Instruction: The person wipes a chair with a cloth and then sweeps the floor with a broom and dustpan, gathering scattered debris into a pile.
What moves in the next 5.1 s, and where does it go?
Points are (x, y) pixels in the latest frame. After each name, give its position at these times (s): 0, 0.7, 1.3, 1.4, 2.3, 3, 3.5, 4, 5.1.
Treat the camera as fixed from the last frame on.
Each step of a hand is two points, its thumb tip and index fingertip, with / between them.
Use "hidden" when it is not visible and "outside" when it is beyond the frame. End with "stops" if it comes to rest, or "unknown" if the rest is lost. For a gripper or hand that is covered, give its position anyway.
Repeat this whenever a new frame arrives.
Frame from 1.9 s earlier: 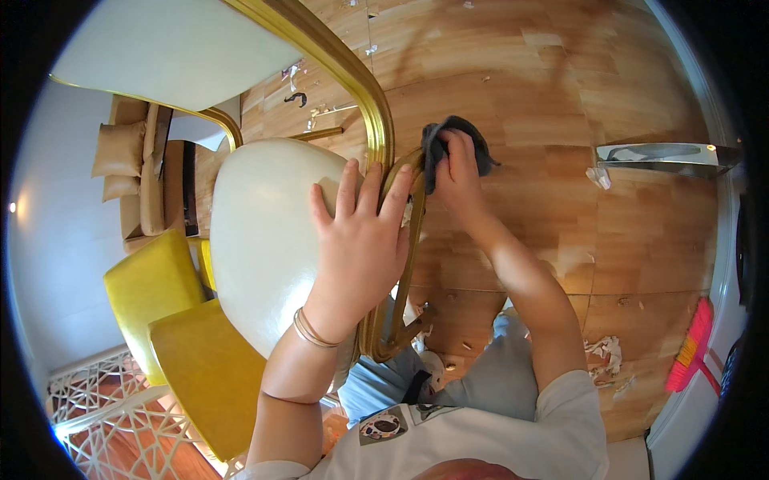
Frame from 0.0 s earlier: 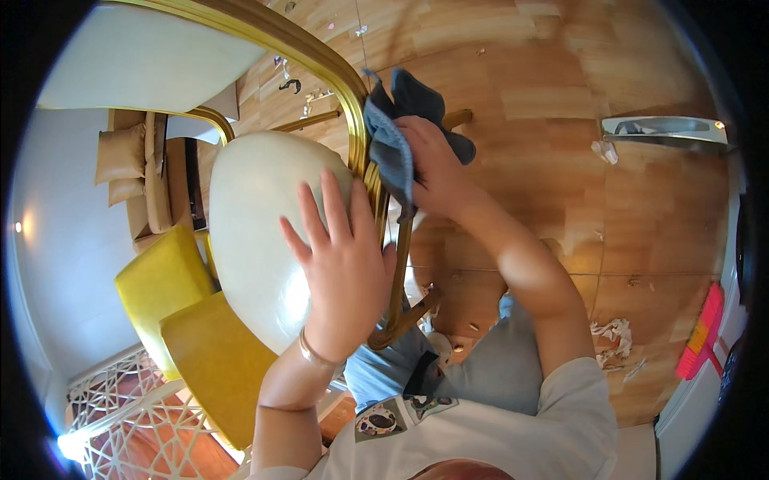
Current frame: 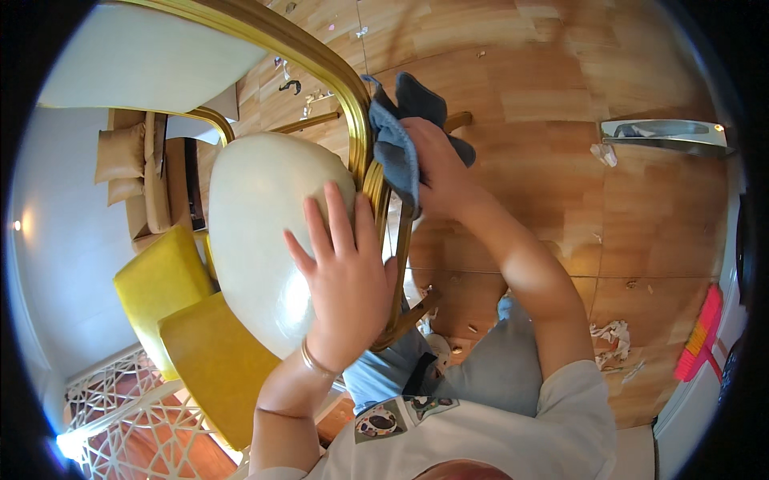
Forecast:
dark gray cloth: (408, 127) (419, 140) (402, 188) (418, 182) (429, 194) (428, 179) (461, 174) (316, 224) (40, 185)
left hand: (385, 257)/(358, 198) (361, 249)/(368, 205) (349, 256)/(345, 230) (387, 261)/(383, 236) (435, 226)/(427, 216) (406, 190)/(417, 175) (438, 163)/(450, 154) (325, 242)/(323, 211) unknown
right hand: (398, 171)/(391, 135) (405, 151)/(407, 137) (396, 200)/(392, 176) (408, 185)/(404, 171) (419, 197)/(415, 167) (469, 180)/(474, 161) (499, 184)/(499, 170) (382, 163)/(384, 93) (381, 166)/(387, 54)

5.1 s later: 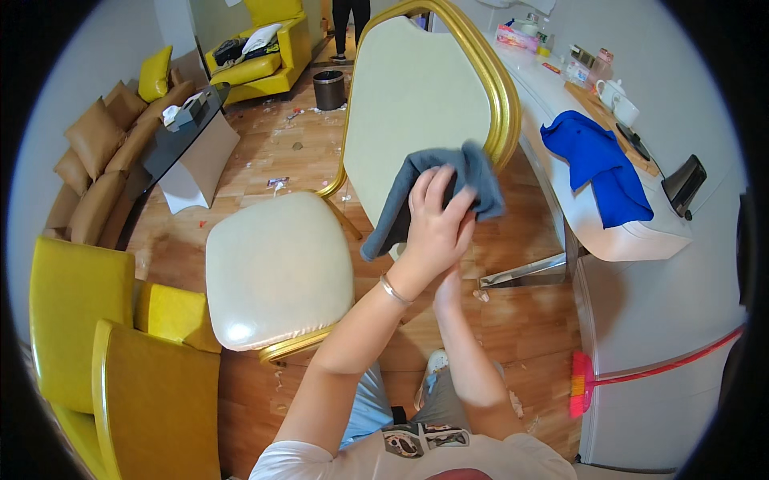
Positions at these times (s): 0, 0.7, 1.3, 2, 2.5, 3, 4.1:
dark gray cloth: (433, 186) (431, 181) (384, 270) (406, 252) (378, 295) (421, 190) (390, 284)
left hand: (465, 219)/(468, 199) (481, 199)/(480, 170) (406, 286)/(405, 263) (420, 277)/(422, 254) (392, 317)/(390, 297) (453, 213)/(458, 193) (391, 302)/(399, 289)
right hand: (461, 241)/(449, 224) (470, 250)/(435, 236) (467, 252)/(432, 254) (469, 257)/(429, 250) (454, 258)/(431, 257) (486, 253)/(471, 250) (486, 253)/(472, 251)

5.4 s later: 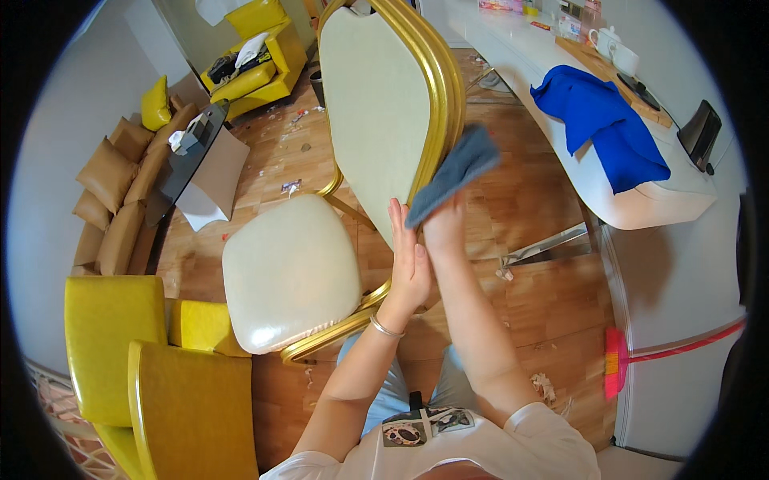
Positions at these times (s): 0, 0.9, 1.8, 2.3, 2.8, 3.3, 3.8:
dark gray cloth: (454, 174) (287, 329) (304, 288) (379, 222) (411, 203) (462, 233) (672, 416)
cream chair with gold frame: (294, 272) (285, 270) (317, 242) (356, 192) (380, 157) (415, 141) (415, 141)
left hand: (422, 242)/(405, 205) (272, 333)/(249, 330) (330, 311)/(293, 314) (400, 252)/(375, 244) (389, 215)/(375, 198) (464, 241)/(466, 248) (682, 377)/(675, 391)
right hand: (437, 170)/(434, 156) (309, 327)/(298, 308) (328, 293)/(319, 276) (399, 236)/(393, 224) (394, 231)/(395, 211) (478, 252)/(475, 255) (690, 410)/(685, 410)

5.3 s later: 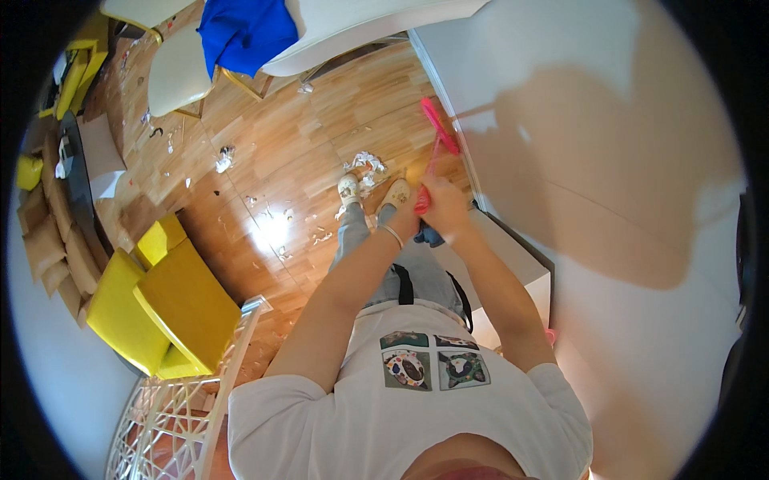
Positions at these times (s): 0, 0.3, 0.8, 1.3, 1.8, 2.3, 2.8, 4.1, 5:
dark gray cloth: (429, 233) (391, 189) (403, 139) (321, 125) (286, 143) (310, 124) (354, 152) (360, 124) (380, 138)
pink broom with red handle: (433, 156) (378, 169) (398, 123) (346, 107) (315, 131) (316, 136) (382, 172) (369, 143) (379, 112)
left hand: (424, 178)/(443, 190) (372, 177)/(388, 183) (392, 127)/(402, 136) (301, 118)/(306, 127) (272, 139)/(279, 143) (292, 127)/(299, 123) (345, 173)/(344, 160) (336, 141)/(337, 136) (346, 130)/(351, 129)
right hand: (418, 193)/(425, 187) (362, 221)/(367, 209) (383, 169)/(381, 157) (275, 153)/(282, 144) (237, 192)/(237, 180) (280, 146)/(273, 139) (340, 173)/(328, 175) (324, 146)/(314, 149) (340, 176)/(328, 166)

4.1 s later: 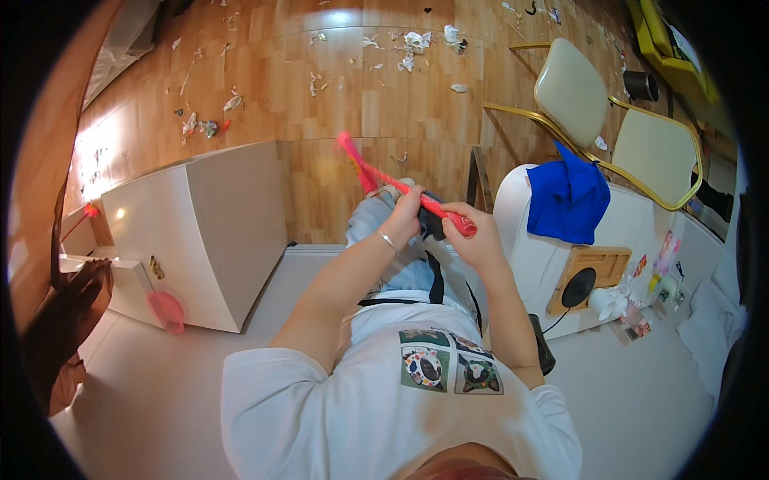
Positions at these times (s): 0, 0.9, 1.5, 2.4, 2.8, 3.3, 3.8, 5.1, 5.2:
dark gray cloth: (430, 217) (417, 244) (388, 235) (385, 246) (361, 245) (362, 265) (387, 166) (384, 148) (383, 157)
pink broom with red handle: (392, 181) (422, 180) (421, 169) (423, 198) (405, 190) (390, 231) (413, 109) (334, 152) (337, 167)
left hand: (425, 186)/(429, 191) (437, 216)/(436, 223) (415, 219)/(412, 223) (406, 243)/(402, 248) (391, 234)/(386, 239) (380, 255)/(377, 261) (399, 157)/(397, 162) (365, 145)/(375, 143) (363, 159)/(373, 155)
right hand: (448, 223)/(448, 208) (425, 244)/(438, 236) (396, 260)/(405, 258) (377, 270)/(390, 266) (366, 257)/(377, 254) (368, 257)/(375, 261) (380, 192)/(391, 191) (406, 145)/(400, 136) (394, 165)/(386, 155)

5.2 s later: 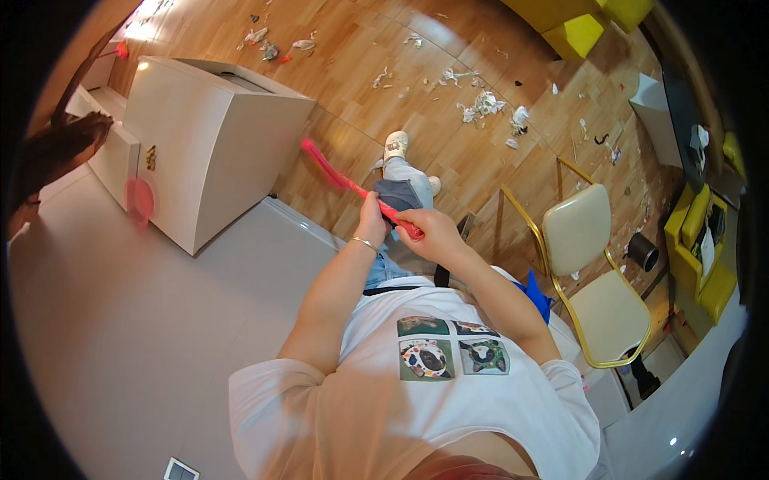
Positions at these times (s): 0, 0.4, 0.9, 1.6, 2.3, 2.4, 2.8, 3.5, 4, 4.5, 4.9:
dark gray cloth: (396, 197) (418, 190) (450, 185) (469, 199) (411, 109) (406, 113) (513, 97) (488, 88) (446, 128) (431, 146) (469, 142)
pink broom with red handle: (358, 190) (382, 178) (407, 157) (446, 160) (374, 67) (376, 61) (483, 34) (447, 35) (426, 90) (405, 106) (442, 101)
left hand: (380, 188)/(390, 190) (399, 184)/(412, 190) (433, 168)/(440, 175) (466, 179)/(469, 185) (405, 95)/(410, 102) (412, 92)/(415, 99) (500, 73)/(501, 80) (478, 72)/(477, 75) (448, 115)/(446, 120) (420, 139)/(421, 144) (468, 128)/(468, 131)
right hand: (403, 230)/(402, 218) (418, 241)/(416, 227) (456, 237)/(455, 221) (477, 234)/(480, 221) (431, 110)/(435, 102) (431, 99)/(436, 92) (503, 52)/(508, 44) (505, 70)/(505, 67) (461, 132)/(464, 123) (417, 180)/(422, 169) (488, 154)/(491, 143)

